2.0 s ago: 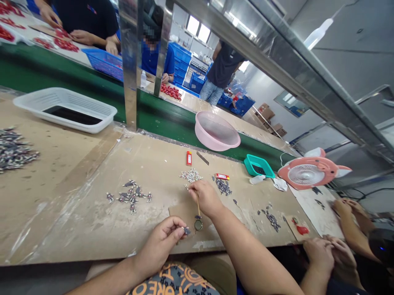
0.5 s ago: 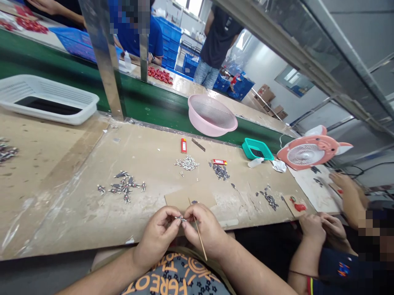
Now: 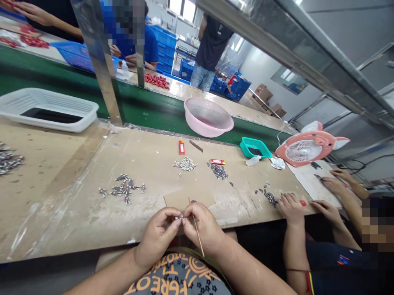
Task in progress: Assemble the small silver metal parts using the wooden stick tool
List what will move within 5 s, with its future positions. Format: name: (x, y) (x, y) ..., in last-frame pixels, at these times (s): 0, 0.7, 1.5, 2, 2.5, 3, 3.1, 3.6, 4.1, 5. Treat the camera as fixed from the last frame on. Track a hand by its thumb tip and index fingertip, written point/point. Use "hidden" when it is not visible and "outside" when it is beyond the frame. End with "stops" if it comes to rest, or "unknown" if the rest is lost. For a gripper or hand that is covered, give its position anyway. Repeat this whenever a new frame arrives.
thin wooden stick: (197, 229) (232, 196) (228, 192) (221, 218) (222, 219) (219, 219) (223, 218) (219, 219) (219, 224) (220, 218)
small dark gray part: hidden hidden (225, 194) (202, 212) (184, 210) stops
right hand: (187, 221)/(185, 220) (230, 189)/(228, 185) (227, 188)/(224, 185) (207, 212)/(207, 211) (212, 213)/(205, 210) (209, 215)/(203, 215) (212, 214)/(206, 215) (208, 216)/(200, 216) (209, 220)/(200, 222) (212, 214)/(204, 216)

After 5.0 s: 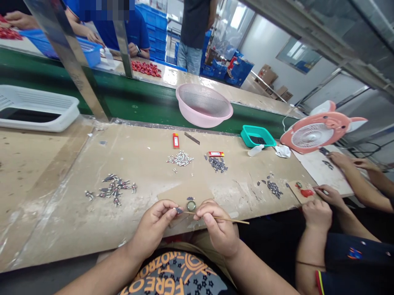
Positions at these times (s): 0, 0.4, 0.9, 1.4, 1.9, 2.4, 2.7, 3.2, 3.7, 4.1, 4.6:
thin wooden stick: (216, 218) (212, 218) (211, 223) (209, 224) (207, 220) (207, 216) (214, 211) (215, 220) (209, 217) stops
left hand: (176, 210)/(178, 209) (177, 210)/(180, 210) (175, 209)/(177, 208) (173, 206)/(175, 207) (171, 206)/(174, 207) (171, 205)/(173, 207) (169, 204)/(171, 204) (173, 206)/(174, 207) stops
right hand: (206, 214)/(197, 217) (199, 215)/(191, 218) (197, 220)/(189, 220) (192, 219)/(184, 220) (190, 216)/(182, 220) (192, 212)/(185, 217) (203, 207)/(199, 212) (202, 215)/(196, 220) (194, 213)/(188, 219) (196, 215)/(190, 221) (196, 216)/(191, 222)

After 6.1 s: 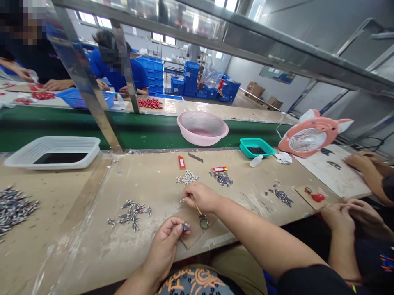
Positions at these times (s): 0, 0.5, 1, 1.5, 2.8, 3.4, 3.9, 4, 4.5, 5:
thin wooden stick: (196, 206) (202, 236) (200, 245) (212, 215) (207, 216) (203, 215) (217, 235) (218, 251) (225, 275) (230, 264)
small dark gray part: (185, 228) (185, 225) (185, 230) (175, 229) hidden hidden hidden hidden hidden hidden
small silver metal part: (182, 201) (189, 226) (188, 231) (178, 232) hidden hidden hidden hidden hidden hidden
small dark gray part: (204, 216) (204, 216) (204, 216) (204, 216) (203, 215) (201, 212) (204, 241) (202, 260) (208, 284) (201, 265)
left hand: (182, 224)/(184, 225) (182, 228)/(181, 223) (184, 234)/(180, 228) (175, 229)/(171, 221) (185, 251)/(194, 242) (186, 251)/(193, 243) (188, 253)/(192, 239) (192, 257)/(193, 245) (199, 272)/(200, 268) (194, 257)/(193, 250)
right hand: (188, 199)/(187, 200) (194, 226)/(194, 227) (191, 233)/(193, 233) (206, 214)/(203, 214) (205, 214)/(201, 214) (202, 212)/(199, 209) (202, 231)/(199, 230) (202, 247)/(201, 245) (206, 267)/(201, 263) (215, 253)/(205, 248)

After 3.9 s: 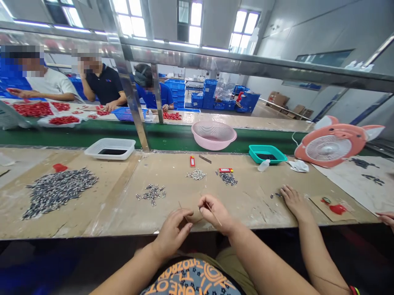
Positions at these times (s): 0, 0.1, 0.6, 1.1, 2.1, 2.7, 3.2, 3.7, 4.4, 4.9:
thin wooden stick: (213, 214) (212, 223) (215, 241) (221, 236) (225, 220) (219, 221) (221, 220) (219, 219) (217, 221) (222, 221)
small dark gray part: (200, 209) (197, 219) (198, 230) (195, 224) (194, 216) stops
left hand: (190, 224)/(194, 215) (192, 226)/(193, 218) (196, 234)/(196, 233) (193, 225)/(193, 222) (192, 213)/(194, 217) (192, 215)/(193, 219) (192, 212)/(193, 217) stops
right hand: (202, 209)/(199, 207) (199, 218)/(199, 216) (201, 231)/(198, 230) (209, 225)/(202, 221) (217, 216)/(211, 220) (209, 219)/(204, 223) (214, 216)/(210, 217) (210, 216)/(205, 220) (208, 218)/(203, 222) (212, 217)/(208, 221)

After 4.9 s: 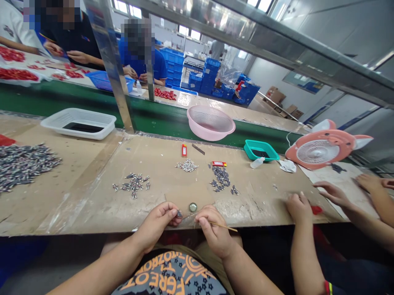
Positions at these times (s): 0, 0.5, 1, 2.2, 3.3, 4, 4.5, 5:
thin wooden stick: (212, 224) (214, 222) (206, 223) (196, 173) (184, 218) (183, 229) (186, 229) (194, 226)
small dark gray part: (179, 214) (179, 214) (179, 215) (176, 214) (166, 208) (167, 215) (168, 219) (163, 212)
small silver metal part: hidden hidden hidden hidden (170, 208) (171, 215) (172, 219) (167, 217)
left hand: (178, 210)/(178, 214) (179, 210)/(179, 215) (178, 210)/(178, 215) (175, 209)/(175, 214) (163, 206)/(165, 208) (166, 216)/(166, 214) (169, 222)/(169, 219) (163, 213)/(161, 203)
right hand: (202, 219)/(196, 222) (204, 217)/(198, 220) (195, 218)/(188, 221) (192, 168)/(190, 169) (176, 214)/(171, 213) (175, 221)/(171, 222) (174, 222)/(174, 223) (185, 217)/(185, 211)

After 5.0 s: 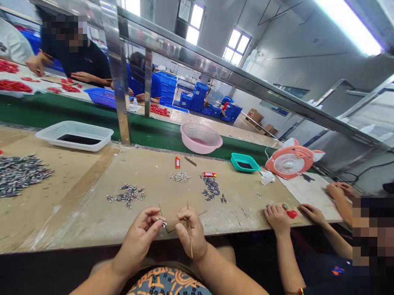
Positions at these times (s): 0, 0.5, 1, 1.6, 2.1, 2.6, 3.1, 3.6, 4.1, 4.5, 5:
thin wooden stick: (190, 230) (213, 208) (212, 215) (206, 222) (206, 219) (204, 219) (205, 223) (210, 222) (205, 219) (204, 218) (189, 193)
small dark gray part: hidden hidden (204, 201) (177, 217) stops
left hand: (161, 219)/(159, 210) (133, 196)/(134, 189) (183, 221)/(187, 216) (177, 214)/(177, 217) (178, 213)/(178, 218) (178, 213)/(178, 218) (178, 213)/(178, 218) (179, 213)/(178, 219) (178, 213)/(178, 219) (178, 214)/(178, 220) (176, 213)/(175, 218)
right hand: (181, 223)/(181, 217) (210, 201)/(209, 199) (203, 202)/(201, 202) (196, 219)/(190, 215) (199, 217)/(193, 220) (196, 217)/(188, 219) (197, 220)/(190, 222) (201, 218)/(194, 222) (195, 217)/(188, 222) (194, 217)/(187, 221) (185, 185)/(184, 184)

